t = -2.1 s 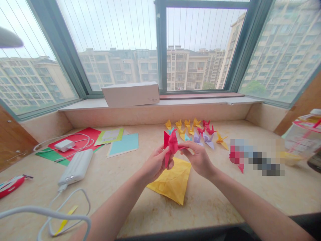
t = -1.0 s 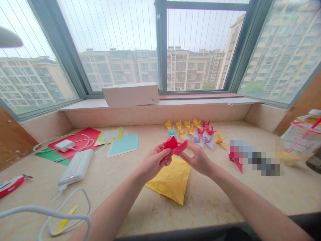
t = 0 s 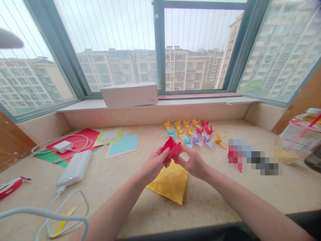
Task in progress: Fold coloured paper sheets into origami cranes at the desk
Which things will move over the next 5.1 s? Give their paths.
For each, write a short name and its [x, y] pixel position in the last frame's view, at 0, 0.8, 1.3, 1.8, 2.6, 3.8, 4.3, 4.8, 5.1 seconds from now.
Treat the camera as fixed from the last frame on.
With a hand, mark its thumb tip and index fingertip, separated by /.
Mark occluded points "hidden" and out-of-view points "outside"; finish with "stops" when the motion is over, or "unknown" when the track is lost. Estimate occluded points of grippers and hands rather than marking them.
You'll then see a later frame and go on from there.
red origami paper (crane / creased sheet): [172, 149] [174, 147] [170, 145] [174, 152] [173, 149] [168, 151] [165, 153] [167, 150] [166, 149]
left hand: [172, 148]/[175, 148] [176, 151]/[175, 157] [167, 148]/[167, 147] [173, 153]/[171, 149] [168, 145]/[170, 151] [161, 149]/[163, 149] [161, 151]/[162, 149] [162, 151]/[162, 145] [163, 149]/[163, 146]
right hand: [175, 156]/[172, 155] [187, 142]/[181, 138] [187, 137]/[183, 150] [177, 151]/[174, 153] [180, 149]/[177, 151] [176, 153]/[179, 160] [175, 156]/[180, 162] [175, 156]/[177, 161] [176, 154]/[179, 159]

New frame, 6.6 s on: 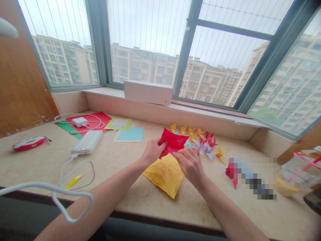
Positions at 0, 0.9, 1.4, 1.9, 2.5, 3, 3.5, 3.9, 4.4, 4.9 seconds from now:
red origami paper (crane / creased sheet): [173, 142] [174, 144] [170, 156] [168, 167] [174, 170] [175, 171] [175, 169] [172, 169] [179, 163] [185, 171]
red origami crane: [231, 173] [231, 173] [231, 173] [231, 173] [231, 173] [231, 173] [231, 173] [231, 173] [225, 170] [185, 154]
left hand: [167, 144]/[167, 148] [175, 150]/[172, 148] [168, 152]/[167, 149] unknown
right hand: [176, 156]/[173, 155] [175, 159]/[172, 158] [171, 169]/[168, 172] [157, 214]/[156, 188] [237, 172]/[234, 164] [241, 171]/[245, 168] [241, 170]/[245, 166] [242, 170]/[247, 166] [228, 162]/[221, 163] [194, 156]/[190, 155]

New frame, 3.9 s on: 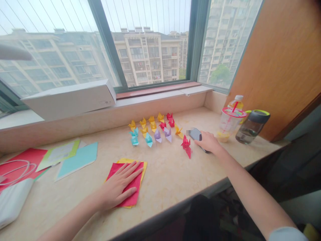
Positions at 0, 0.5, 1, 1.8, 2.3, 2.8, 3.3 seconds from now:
red origami paper (crane / creased sheet): [125, 183] [131, 175] [136, 188] stops
red origami crane: [186, 146] [181, 149] [141, 157] [139, 157] [143, 160] [145, 160] [146, 161]
left hand: [135, 189]/[142, 170] [143, 169]/[146, 161] [148, 160]/[150, 161] [139, 156]/[138, 152] [146, 158]/[145, 151] [147, 158]/[146, 158] [145, 160]/[144, 159]
right hand: [196, 140]/[200, 135] [180, 143]/[176, 146] [145, 158]/[141, 159] [152, 154]/[144, 154] [147, 160]/[147, 160] [149, 158]/[148, 158] [149, 156]/[148, 159]

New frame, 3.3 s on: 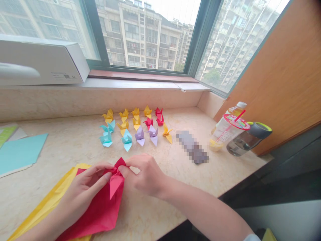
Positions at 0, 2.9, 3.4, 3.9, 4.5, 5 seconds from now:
red origami crane: [116, 174] hidden hidden [111, 180] [96, 163] [76, 179]
right hand: [119, 171]/[119, 173] [199, 135]/[196, 138] [200, 139]/[195, 140] [202, 137]/[197, 141] [107, 159]/[105, 155] [73, 176]/[76, 176]

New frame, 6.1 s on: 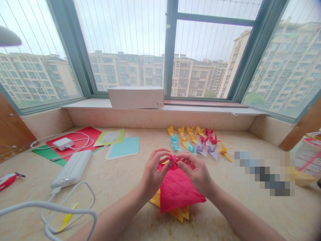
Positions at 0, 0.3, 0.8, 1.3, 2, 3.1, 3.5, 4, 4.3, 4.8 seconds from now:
left hand: [171, 161]/[171, 156] [172, 160]/[167, 155] [176, 163]/[173, 162] [176, 167]/[176, 161] [172, 161]/[178, 160] [171, 157]/[172, 158] [174, 162]/[173, 157] [176, 165]/[175, 159] [171, 164]/[177, 166] [177, 166]/[172, 163]
right hand: [179, 162]/[175, 159] [178, 163]/[175, 155] [179, 164]/[178, 157] [182, 163]/[179, 159] [183, 162]/[180, 157] [184, 166]/[180, 166] [181, 166]/[181, 163] [183, 168]/[178, 164] [186, 169]/[179, 166] [183, 166]/[179, 161]

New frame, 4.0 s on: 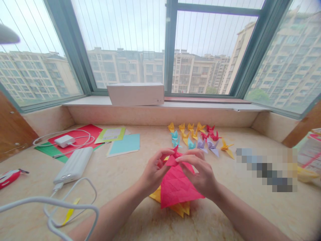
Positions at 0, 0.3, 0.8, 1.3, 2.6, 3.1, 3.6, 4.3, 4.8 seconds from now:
left hand: [176, 162]/[175, 156] [171, 160]/[177, 162] [177, 163]/[173, 159] [179, 163]/[178, 161] [169, 157]/[167, 154] [178, 164]/[176, 163] [173, 159]/[174, 160] [170, 154]/[164, 143] [174, 159]/[173, 152]
right hand: [183, 165]/[178, 161] [186, 166]/[180, 163] [184, 162]/[179, 158] [184, 161]/[179, 159] [191, 150]/[192, 143] [179, 162]/[177, 154] [186, 154]/[182, 154] [180, 168]/[176, 168] [175, 168]/[175, 168]

